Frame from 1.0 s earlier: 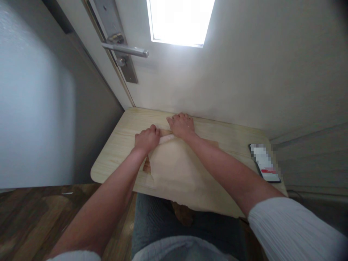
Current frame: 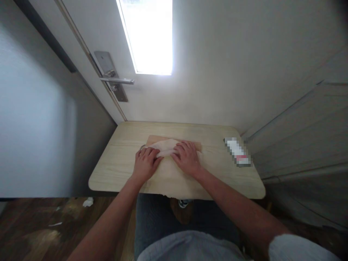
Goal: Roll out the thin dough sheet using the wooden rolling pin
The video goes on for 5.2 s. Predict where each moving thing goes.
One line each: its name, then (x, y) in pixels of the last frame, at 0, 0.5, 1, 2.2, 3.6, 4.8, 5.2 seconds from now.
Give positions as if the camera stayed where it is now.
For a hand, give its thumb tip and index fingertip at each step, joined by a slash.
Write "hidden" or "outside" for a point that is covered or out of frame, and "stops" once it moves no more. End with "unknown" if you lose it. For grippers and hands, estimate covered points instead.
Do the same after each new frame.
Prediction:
pale rolling pin: (165, 153) (168, 160) (164, 161) (164, 151) (165, 148) (165, 148) (169, 158)
wooden cutting board with metal handle: (173, 156) (172, 157) (169, 160) stops
left hand: (161, 159)/(160, 154) (164, 147)/(162, 146) (156, 148)/(155, 145) (160, 137)/(156, 140) (161, 140)/(159, 137) (162, 138)/(159, 141) (168, 164)/(162, 151)
right hand: (172, 155)/(174, 150) (174, 160)/(177, 155) (175, 157)/(176, 152) (169, 139)/(170, 135) (169, 138)/(170, 132) (167, 140)/(169, 135) (174, 167)/(176, 153)

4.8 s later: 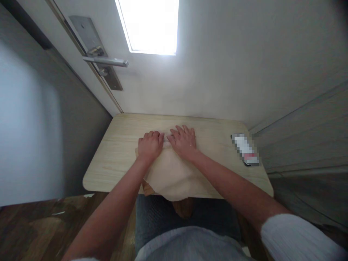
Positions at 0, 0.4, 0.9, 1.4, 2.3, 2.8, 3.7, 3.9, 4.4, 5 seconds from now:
pale rolling pin: (166, 144) (171, 157) (167, 142) (166, 137) (173, 166) (168, 164) (196, 152) (199, 151) (204, 156) (186, 159)
thin beige dough sheet: (174, 168) (174, 168) (174, 168) (174, 168) (174, 168) (174, 168) (178, 170) (179, 171) (178, 185) (174, 184)
left hand: (163, 134)/(159, 136) (170, 163)/(163, 148) (165, 138)/(161, 129) (163, 132)/(161, 124) (168, 175)/(166, 160) (142, 162)/(137, 161) (145, 165)/(139, 164) (146, 166)/(143, 169) (137, 184)/(133, 184) (139, 184)/(136, 181)
right hand: (169, 136)/(171, 130) (176, 167)/(179, 151) (169, 140)/(174, 130) (169, 133)/(172, 125) (180, 175)/(181, 162) (183, 169)/(182, 163) (208, 167)/(209, 160) (210, 167)/(212, 159) (215, 171)/(217, 163) (200, 172)/(199, 164)

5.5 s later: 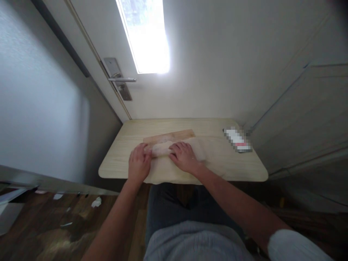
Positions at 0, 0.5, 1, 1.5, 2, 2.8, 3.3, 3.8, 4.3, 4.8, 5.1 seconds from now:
pale rolling pin: (162, 151) (162, 148) (162, 144) (161, 144) (161, 143) (175, 150) (176, 144) (177, 142) (176, 141) stops
left hand: (149, 152)/(147, 146) (154, 146)/(153, 140) (154, 140)/(153, 136) (153, 138)/(153, 137) (153, 135)/(152, 137) (169, 156)/(169, 151) (174, 148)/(170, 139) (173, 137)/(169, 133) (171, 134)/(167, 135) (170, 132)/(166, 134) (170, 131)/(167, 133)
right hand: (170, 154)/(169, 149) (167, 145)/(170, 137) (166, 137)/(168, 135) (166, 134)/(169, 132) (165, 133)/(168, 130) (184, 139)/(184, 139) (183, 138)/(184, 133) (179, 133)/(183, 132) (179, 131)/(182, 131) (178, 130)/(183, 130) (178, 128)/(183, 129)

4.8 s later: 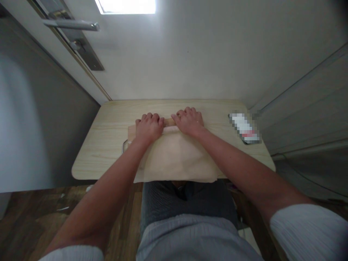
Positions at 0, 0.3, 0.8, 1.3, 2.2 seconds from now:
pale rolling pin: (170, 129) (170, 128) (168, 127) (180, 117) (194, 121)
thin beige dough sheet: (176, 156) (176, 156) (176, 156) (169, 154) (176, 153)
left hand: (162, 119)/(158, 120) (162, 118)/(159, 120) (159, 111)/(155, 116) (129, 148)/(122, 150) (142, 142)/(141, 145)
right hand: (173, 115)/(179, 116) (173, 114)/(179, 114) (172, 113)/(176, 114) (186, 125)/(187, 123) (193, 122)/(194, 125)

